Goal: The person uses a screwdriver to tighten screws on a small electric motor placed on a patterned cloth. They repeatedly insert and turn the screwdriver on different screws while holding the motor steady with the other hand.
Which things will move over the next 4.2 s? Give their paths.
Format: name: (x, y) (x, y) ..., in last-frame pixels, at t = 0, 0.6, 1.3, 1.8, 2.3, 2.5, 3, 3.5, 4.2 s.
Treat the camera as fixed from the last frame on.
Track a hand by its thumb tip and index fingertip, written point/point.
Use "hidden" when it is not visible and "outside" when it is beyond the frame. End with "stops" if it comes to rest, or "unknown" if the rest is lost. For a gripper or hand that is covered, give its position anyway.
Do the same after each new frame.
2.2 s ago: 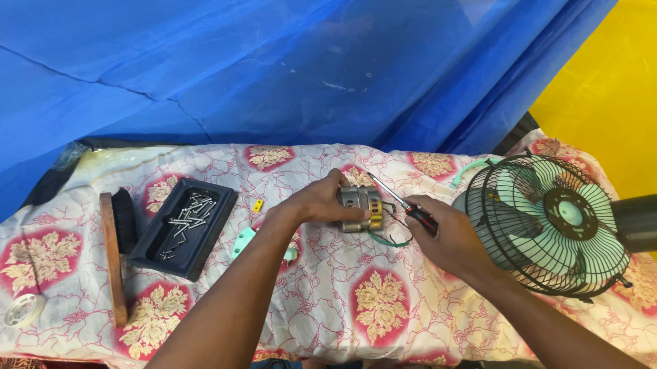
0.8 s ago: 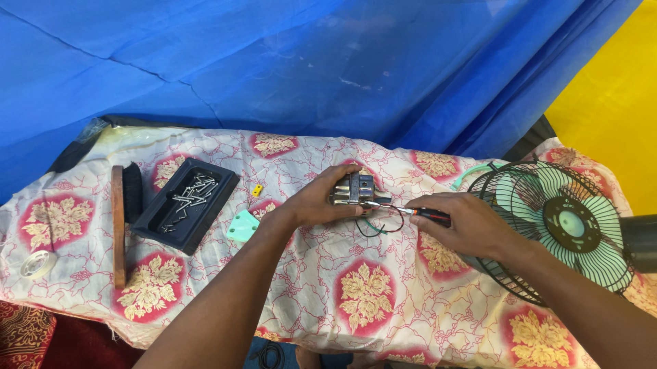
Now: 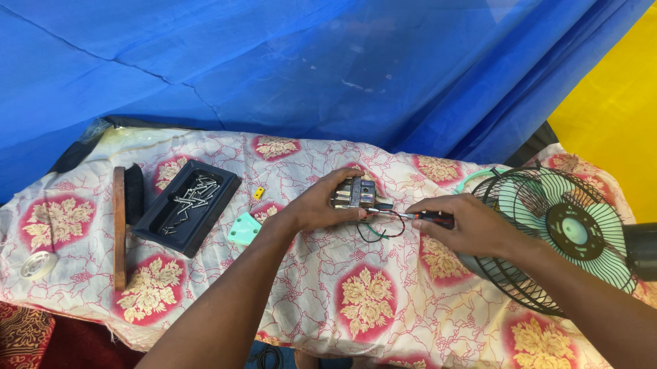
right hand: (419, 229)/(413, 214) (417, 227)/(412, 212) (421, 233)/(420, 216) (422, 229)/(435, 208) (425, 219)/(423, 210) (421, 222)/(427, 208) (418, 210)/(416, 203) (415, 229)/(430, 210) (414, 225)/(422, 216)

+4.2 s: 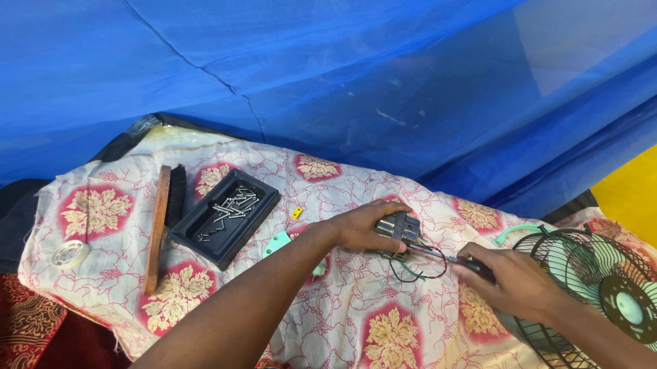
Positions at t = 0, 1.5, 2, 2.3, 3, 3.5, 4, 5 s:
right hand: (457, 274)/(463, 265) (452, 279)/(476, 276) (447, 280)/(468, 280) (448, 278)/(466, 279) (445, 273)/(463, 279) (460, 278)/(458, 263) (452, 284)/(469, 273) (452, 285)/(474, 277)

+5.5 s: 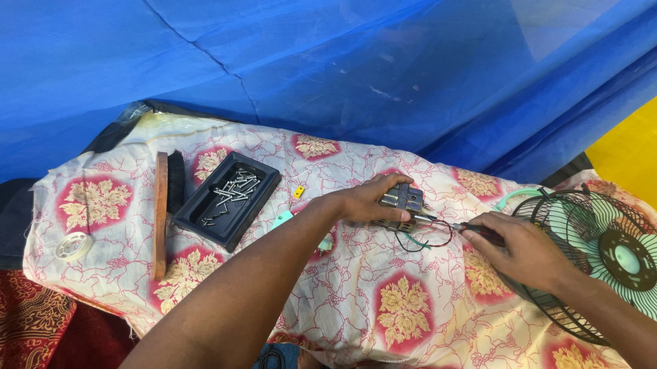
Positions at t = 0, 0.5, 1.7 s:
left hand: (411, 219)/(413, 180) (403, 223)/(398, 177) (385, 212)/(391, 177)

